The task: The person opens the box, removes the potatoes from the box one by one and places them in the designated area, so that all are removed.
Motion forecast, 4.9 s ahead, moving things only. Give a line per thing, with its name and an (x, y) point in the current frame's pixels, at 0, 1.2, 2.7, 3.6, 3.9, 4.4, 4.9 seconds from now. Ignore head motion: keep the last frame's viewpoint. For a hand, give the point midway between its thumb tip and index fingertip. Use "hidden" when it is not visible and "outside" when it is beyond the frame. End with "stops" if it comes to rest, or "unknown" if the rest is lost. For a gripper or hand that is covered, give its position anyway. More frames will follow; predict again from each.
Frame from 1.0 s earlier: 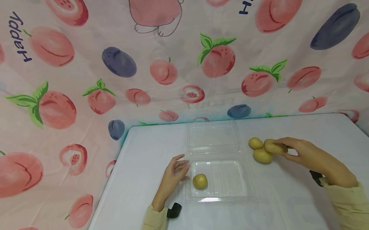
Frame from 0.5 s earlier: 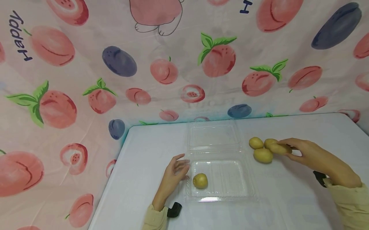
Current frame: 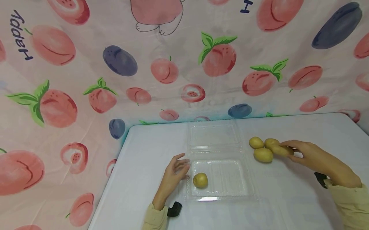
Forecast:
right hand: (284, 152) (283, 156) (278, 153) (264, 152) (258, 153) (251, 152) (241, 154)

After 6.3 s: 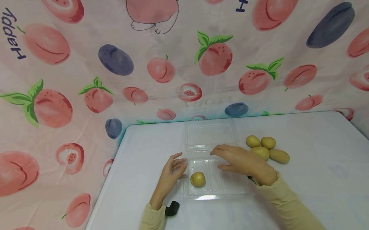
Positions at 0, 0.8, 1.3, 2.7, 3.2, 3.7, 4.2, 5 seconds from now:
round yellow potato: (198, 180) (198, 180) (198, 180) (197, 178) (197, 178) (198, 175) (202, 172) (212, 167)
right hand: (216, 161) (205, 168) (199, 172) (197, 178) (197, 178) (198, 176) (202, 173) (212, 170)

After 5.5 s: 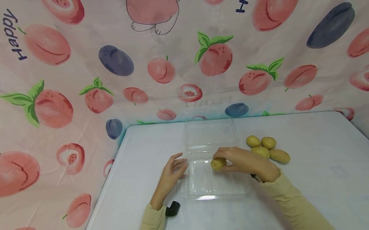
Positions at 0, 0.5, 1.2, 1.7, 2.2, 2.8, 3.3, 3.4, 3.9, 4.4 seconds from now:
round yellow potato: (219, 164) (225, 160) (234, 156) (240, 156) (248, 156) (256, 156) (262, 159) (263, 159) (265, 163) (265, 166)
right hand: (219, 166) (225, 164) (235, 159) (240, 158) (248, 157) (256, 158) (262, 159) (263, 160) (265, 164) (265, 167)

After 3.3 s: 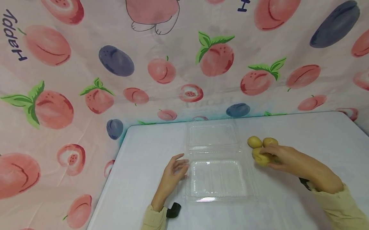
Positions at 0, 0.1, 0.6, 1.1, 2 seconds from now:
round yellow potato: (264, 160) (264, 160) (267, 165) stops
right hand: (264, 160) (265, 161) (267, 165) stops

